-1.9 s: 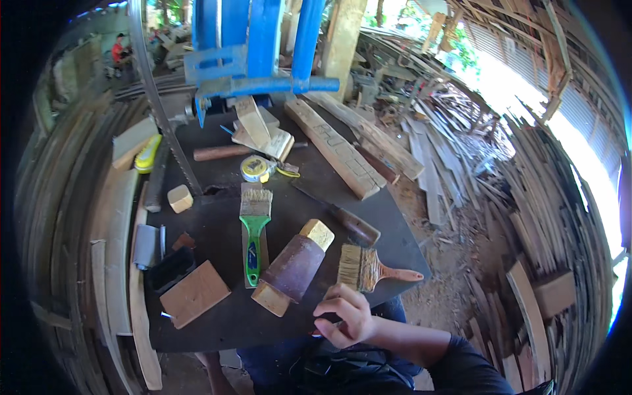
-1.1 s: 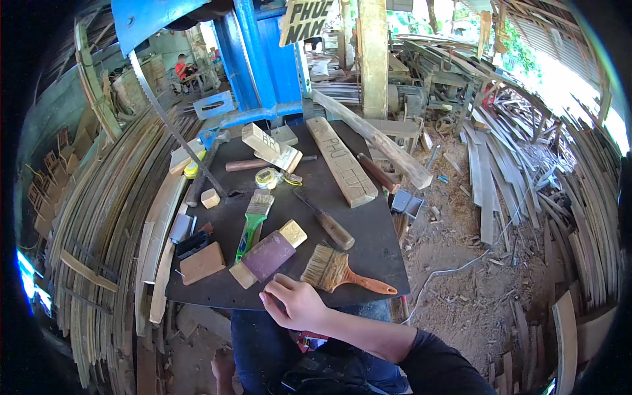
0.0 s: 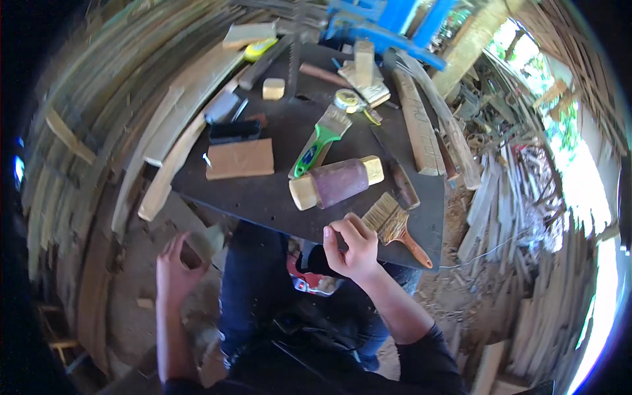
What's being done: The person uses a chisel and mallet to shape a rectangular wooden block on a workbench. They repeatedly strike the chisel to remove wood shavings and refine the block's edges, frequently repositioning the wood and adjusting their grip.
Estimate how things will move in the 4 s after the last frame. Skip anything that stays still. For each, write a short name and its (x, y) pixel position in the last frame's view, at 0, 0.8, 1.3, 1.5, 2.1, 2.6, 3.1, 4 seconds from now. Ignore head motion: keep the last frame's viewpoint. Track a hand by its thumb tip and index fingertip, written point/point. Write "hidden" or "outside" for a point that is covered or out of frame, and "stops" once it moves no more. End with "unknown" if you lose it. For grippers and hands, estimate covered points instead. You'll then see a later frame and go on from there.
long rectangular wooden block: (200, 247) (187, 244) (198, 267) (201, 279) (252, 241) (294, 220) (306, 208) (316, 189)
left hand: (205, 266)/(189, 235) (189, 271)/(170, 230) (175, 311)/(144, 253) (174, 335)/(136, 268) (196, 288)/(164, 218) (233, 265)/(212, 211) (263, 251)/(247, 204) (282, 218)/(260, 174)
right hand: (331, 228)/(334, 231) (332, 226)/(334, 228) (325, 227)/(330, 228) (325, 227)/(330, 228) (358, 224)/(358, 219) (328, 189)/(337, 186) (323, 186)/(335, 167) (398, 184)/(404, 176)

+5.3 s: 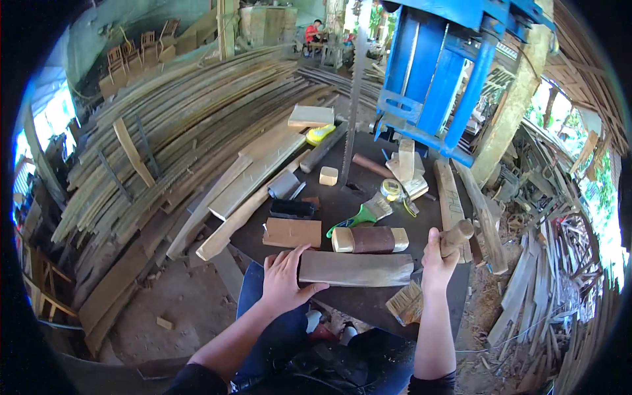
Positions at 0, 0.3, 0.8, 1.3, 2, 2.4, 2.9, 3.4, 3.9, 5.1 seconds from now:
long rectangular wooden block: (355, 270) (355, 272) (351, 279) (348, 283) (353, 275) (354, 276) (356, 277) (354, 273) (354, 276) (359, 282)
wooden-handled chisel: (442, 247) (441, 244) (451, 253) (471, 243) (452, 245) (452, 243) (429, 248) (433, 248) (450, 236) (434, 233)
left hand: (328, 289)/(308, 246) (328, 291)/(304, 257) (317, 304)/(295, 265) (308, 309)/(290, 264) (319, 294)/(307, 258) (317, 295)/(306, 259) (320, 298)/(308, 260) (317, 294)/(306, 257) (311, 301)/(299, 257) (321, 318)/(308, 276)
right hand: (432, 230)/(434, 240) (428, 228)/(432, 247) (438, 237)/(438, 250) (488, 230)/(462, 223) (456, 225)/(448, 247) (452, 221)/(447, 244) (427, 227)/(424, 251) (433, 226)/(427, 250) (449, 221)/(441, 231) (447, 204)/(436, 224)

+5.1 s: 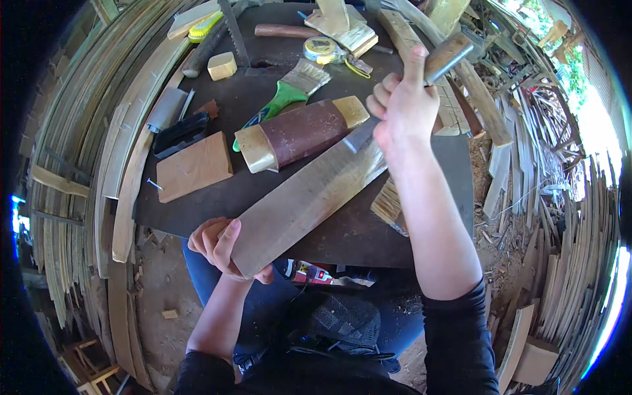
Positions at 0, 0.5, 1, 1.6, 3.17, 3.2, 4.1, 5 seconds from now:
long rectangular wooden block: (311, 199) (302, 201) (309, 195) (301, 192) (300, 185) (300, 185) (295, 187) (295, 189)
wooden-handled chisel: (407, 94) (381, 97) (416, 95) (406, 93) (407, 91) (407, 91) (400, 91) (406, 91)
left hand: (276, 273)/(232, 221) (274, 271)/(233, 217) (277, 267)/(234, 218) (265, 264)/(223, 215) (266, 259)/(220, 214) (266, 259)/(221, 214) (256, 256)/(220, 214) (258, 258)/(220, 214)
right hand: (420, 46)/(408, 79) (379, 47)/(376, 77) (419, 56)/(413, 77) (407, 61)/(397, 74) (402, 61)/(397, 75) (402, 61)/(397, 75) (394, 63)/(394, 78) (399, 61)/(397, 76)

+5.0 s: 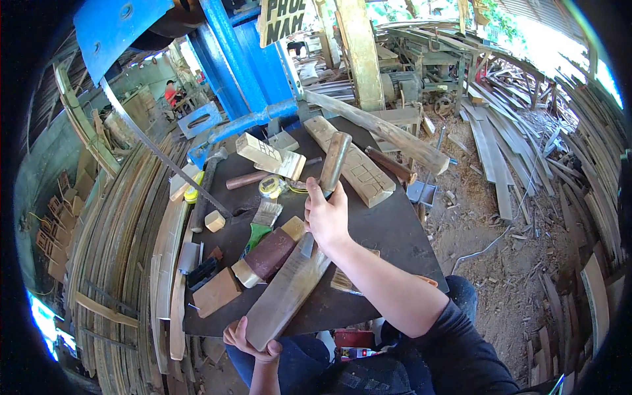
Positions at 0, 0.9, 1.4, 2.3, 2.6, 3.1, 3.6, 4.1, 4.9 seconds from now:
wooden-handled chisel: (325, 194) (323, 194) (323, 195) (324, 194) (333, 194) (334, 187) (334, 190) (337, 193) (310, 214)
left hand: (275, 343)/(242, 319) (274, 343)/(240, 320) (273, 343)/(240, 321) (280, 344)/(244, 321) (287, 334)/(254, 316) (290, 327)/(259, 310) (290, 327)/(259, 310) (296, 333)/(261, 314) (296, 344)/(256, 320)
right hand: (308, 178)/(315, 186) (306, 179)/(314, 186) (306, 181)/(315, 186) (306, 184)/(312, 185) (317, 179)/(328, 184) (319, 178)/(329, 179) (320, 176)/(329, 182) (323, 178)/(332, 182) (289, 190)/(305, 203)

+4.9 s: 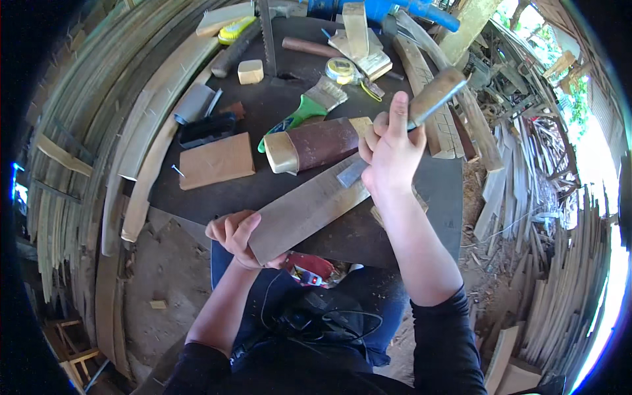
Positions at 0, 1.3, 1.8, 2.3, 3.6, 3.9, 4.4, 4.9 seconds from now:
long rectangular wooden block: (318, 203) (328, 201) (329, 200) (334, 193) (335, 197) (334, 197) (343, 181) (338, 181)
wooden-handled chisel: (401, 128) (403, 133) (385, 145) (430, 126) (382, 129) (393, 130) (348, 119) (346, 121)
left hand: (293, 260)/(257, 214) (312, 243)/(266, 199) (313, 240)/(271, 199) (308, 245)/(268, 198) (315, 248)/(279, 198) (315, 250)/(279, 200) (304, 237)/(270, 200) (307, 243)/(263, 212)
right hand: (400, 92)/(397, 113) (402, 98)/(397, 126) (381, 107)/(380, 133) (429, 91)/(426, 115) (372, 92)/(376, 106) (391, 93)/(395, 105) (324, 106)/(327, 97) (331, 104)/(333, 104)

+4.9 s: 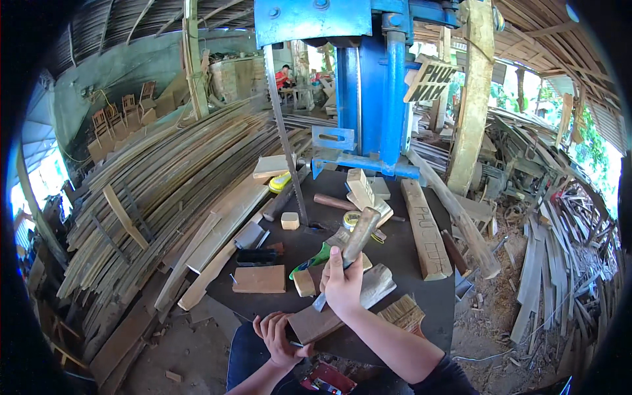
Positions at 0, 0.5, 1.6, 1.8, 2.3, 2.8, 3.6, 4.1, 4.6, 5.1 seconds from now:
long rectangular wooden block: (344, 302) (348, 301) (341, 310) (349, 303) (346, 303) (358, 309) (355, 298) (360, 296) (347, 298) (359, 299)
wooden-handled chisel: (345, 261) (342, 263) (346, 276) (339, 266) (350, 257) (360, 262) (349, 259) (341, 264) (355, 234) (393, 244)
left hand: (317, 344)/(288, 319) (259, 316)/(255, 309) (304, 353)/(284, 325) (310, 348)/(289, 318) (326, 350)/(298, 330) (334, 348)/(312, 333) (321, 344)/(298, 336) (311, 334)/(300, 337) (310, 336)/(292, 334) (329, 344)/(312, 340)
right hand: (334, 250)/(337, 249) (328, 254)/(334, 246) (326, 271)/(334, 263) (323, 257)/(334, 239) (357, 236)/(346, 253) (374, 239)/(356, 257) (350, 243)/(340, 258) (329, 252)/(334, 244) (354, 225)/(348, 234) (395, 231)/(387, 240)

